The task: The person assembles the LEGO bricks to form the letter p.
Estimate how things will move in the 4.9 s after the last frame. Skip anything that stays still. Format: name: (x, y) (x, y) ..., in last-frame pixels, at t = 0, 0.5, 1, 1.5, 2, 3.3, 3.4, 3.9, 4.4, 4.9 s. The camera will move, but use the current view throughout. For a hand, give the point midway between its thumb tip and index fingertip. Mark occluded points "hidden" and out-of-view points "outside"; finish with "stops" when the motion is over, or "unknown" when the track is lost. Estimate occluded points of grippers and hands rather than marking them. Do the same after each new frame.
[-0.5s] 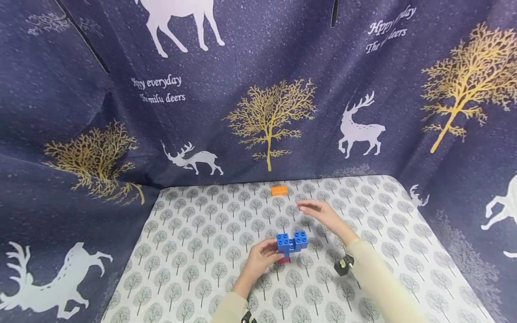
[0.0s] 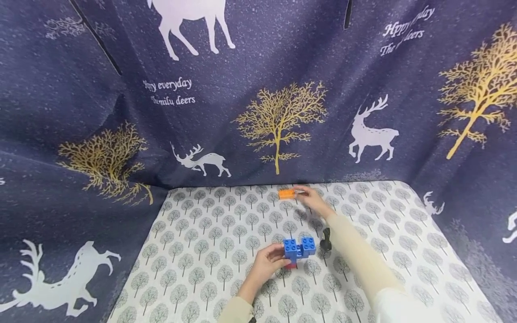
orange LEGO brick: (286, 194) (287, 193) (286, 196) (289, 201) (295, 203) (298, 238) (298, 240) stops
right hand: (294, 192) (292, 192) (289, 199) (293, 202) (299, 203) (302, 237) (302, 238) (303, 242) stops

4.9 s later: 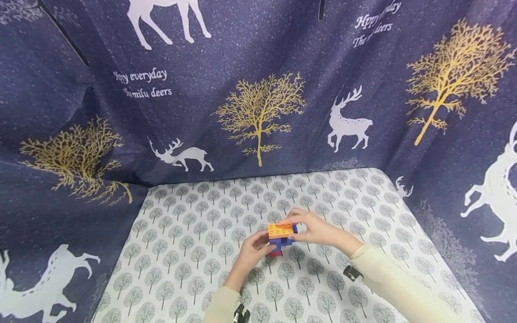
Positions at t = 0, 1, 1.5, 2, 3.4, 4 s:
orange LEGO brick: (280, 231) (280, 231) (280, 231) (285, 230) (267, 204) (269, 207)
blue and red LEGO assembly: (279, 244) (280, 244) (280, 244) (283, 243) (268, 226) (268, 229)
left hand: (274, 240) (274, 241) (273, 240) (271, 239) (257, 217) (261, 221)
right hand: (282, 231) (279, 233) (294, 220) (299, 232) (282, 209) (283, 215)

